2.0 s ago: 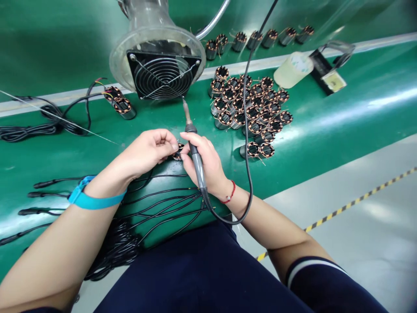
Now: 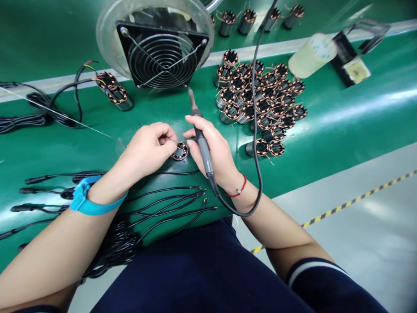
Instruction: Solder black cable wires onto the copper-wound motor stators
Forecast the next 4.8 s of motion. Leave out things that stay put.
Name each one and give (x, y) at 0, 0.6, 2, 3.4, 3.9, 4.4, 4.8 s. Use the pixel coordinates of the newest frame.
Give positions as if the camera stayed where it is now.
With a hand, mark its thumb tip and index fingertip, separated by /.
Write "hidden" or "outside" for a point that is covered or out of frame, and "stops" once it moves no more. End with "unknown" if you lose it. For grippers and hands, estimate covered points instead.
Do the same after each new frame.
soldering iron: (203, 144) (243, 173) (243, 174) (202, 143) (206, 141) (206, 143) (201, 146)
left hand: (174, 144)/(176, 146) (175, 142)/(175, 146) (176, 142)/(177, 146) (176, 142)/(178, 144) (175, 140)/(175, 143) (182, 140)/(178, 145) (182, 141)/(178, 146)
right hand: (192, 141)/(184, 119) (213, 165)/(219, 154) (212, 166)/(219, 155) (190, 145)/(187, 119) (192, 142)/(189, 116) (195, 145)/(190, 118) (191, 147)/(185, 121)

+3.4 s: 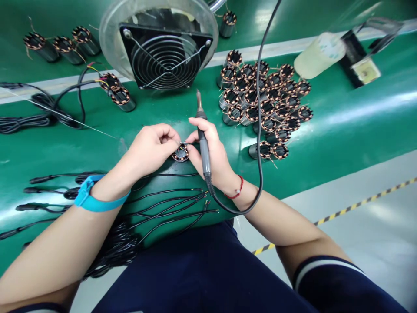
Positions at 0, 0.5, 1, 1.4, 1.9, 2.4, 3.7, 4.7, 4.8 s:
soldering iron: (204, 145) (208, 143) (208, 145) (203, 148) (207, 150) (202, 154) (217, 140) (233, 140) (231, 141)
copper-wound motor stator: (180, 153) (182, 152) (183, 151) (183, 150) (184, 156) (188, 166) (158, 118) (138, 110) (138, 110)
bundled black cable: (86, 177) (86, 177) (86, 177) (86, 177) (86, 177) (86, 177) (86, 177) (108, 162) (107, 162)
left hand: (177, 144)/(180, 146) (177, 142)/(177, 145) (184, 142)/(179, 147) (183, 143)/(180, 148) (184, 150)/(183, 156) (184, 153)/(191, 155) (158, 106)/(163, 115) (90, 189)/(94, 181) (81, 189)/(88, 185)
right hand: (192, 147)/(189, 121) (194, 144)/(191, 118) (197, 147)/(192, 120) (193, 149)/(187, 124) (192, 150)/(192, 123) (184, 159)/(178, 138) (193, 133)/(202, 111) (207, 132)/(213, 110) (206, 132)/(212, 110)

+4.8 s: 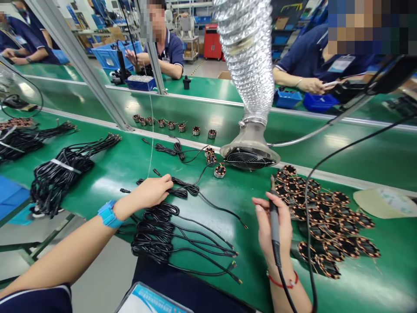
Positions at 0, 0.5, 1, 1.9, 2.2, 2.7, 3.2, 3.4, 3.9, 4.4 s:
soldering iron: (274, 222) (271, 221) (261, 220) (315, 259) (263, 228) (252, 221) (251, 214) (246, 211) (251, 228) (260, 226)
copper-wound motor stator: (302, 251) (302, 251) (302, 251) (300, 250) (254, 220) (226, 211) (226, 211) (227, 213) (230, 214) (232, 214)
bundled black cable: (185, 185) (171, 153) stops
bundled black cable: (179, 193) (179, 193) (186, 185) (180, 185) stops
left hand: (166, 191)/(168, 191) (186, 170)/(189, 164) (245, 210)/(245, 202) (218, 212)/(211, 214) (224, 206)/(222, 208) (224, 215)/(227, 205) (224, 214)/(227, 206) (224, 213)/(228, 206) (221, 209)/(222, 209) (222, 208)/(220, 212)
right hand: (257, 205)/(265, 195) (260, 207)/(262, 196) (245, 206)/(249, 195) (302, 248)/(305, 234) (256, 225)/(252, 213) (246, 220)/(243, 204) (234, 206)/(239, 194) (234, 208)/(236, 193) (242, 225)/(241, 208) (241, 211)/(250, 201)

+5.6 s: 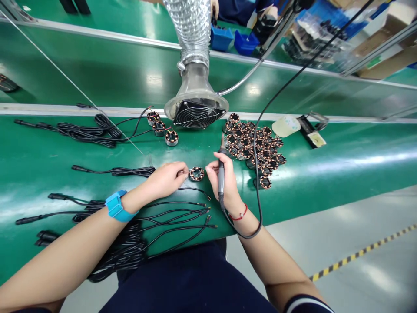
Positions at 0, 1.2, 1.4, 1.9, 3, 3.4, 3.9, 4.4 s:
soldering iron: (221, 172) (232, 173) (228, 174) (230, 175) (223, 179) (237, 201) (240, 205) (240, 204)
bundled black cable: (133, 172) (133, 171) (134, 171) (134, 171) (124, 168) stops
left hand: (187, 174)/(187, 177) (194, 179)/(189, 181) (195, 177)/(188, 180) (195, 173)/(191, 175) (192, 173)/(189, 178) (188, 170)/(188, 175) stops
right hand: (206, 169)/(212, 154) (219, 168)/(224, 153) (213, 171)/(223, 155) (212, 169)/(222, 155) (210, 176)/(214, 156) (217, 191)/(224, 186) stops

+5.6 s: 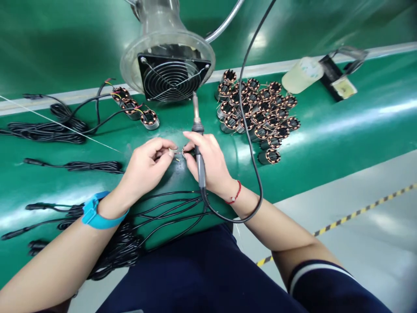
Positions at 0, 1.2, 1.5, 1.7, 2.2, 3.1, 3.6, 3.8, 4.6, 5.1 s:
soldering iron: (200, 158) (198, 169) (208, 155) (197, 160) (209, 160) (248, 196) (248, 196) (247, 196) (205, 160) (208, 158)
copper-wound motor stator: (188, 152) (186, 155) (189, 149) (188, 154) (185, 160) stops
bundled black cable: (93, 167) (94, 169) (99, 166) (102, 166) (103, 168) (104, 167) (106, 168) (107, 168) (105, 169) (101, 168)
left hand: (173, 153)/(176, 151) (169, 151)/(172, 156) (179, 147)/(180, 153) (182, 153)/(183, 157) (178, 158)/(181, 162) (179, 157)/(181, 163) (179, 158)/(180, 164) (179, 157)/(180, 163) (180, 157)/(181, 162) (180, 155)/(180, 160)
right hand: (188, 155)/(181, 136) (190, 161)/(178, 148) (198, 158)/(195, 129) (186, 159)/(182, 140) (194, 162)/(192, 141) (221, 182)/(226, 173) (216, 183)/(219, 176) (216, 183)/(219, 176) (196, 162)/(187, 138) (197, 160)/(192, 137)

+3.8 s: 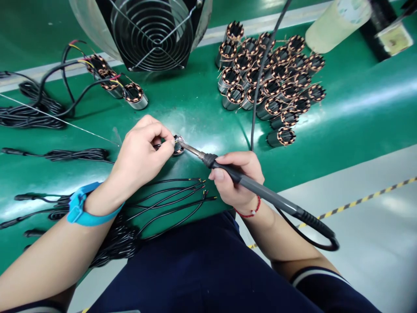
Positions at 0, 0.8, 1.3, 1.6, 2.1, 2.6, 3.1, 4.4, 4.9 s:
soldering iron: (251, 184) (200, 142) (203, 140) (196, 149) (202, 141) (205, 137) (200, 144) (247, 180) (226, 160)
bundled black cable: (78, 156) (75, 156) (71, 156) (66, 156) (64, 154) (68, 155) (67, 155) (74, 155) (73, 156)
right hand: (213, 170)/(216, 160) (189, 146)/(175, 115) (191, 143)/(181, 112) (181, 146)/(171, 123) (182, 142)/(177, 114) (188, 140)/(185, 109) (180, 143)/(172, 115) (212, 169)/(210, 155) (198, 153)/(192, 124)

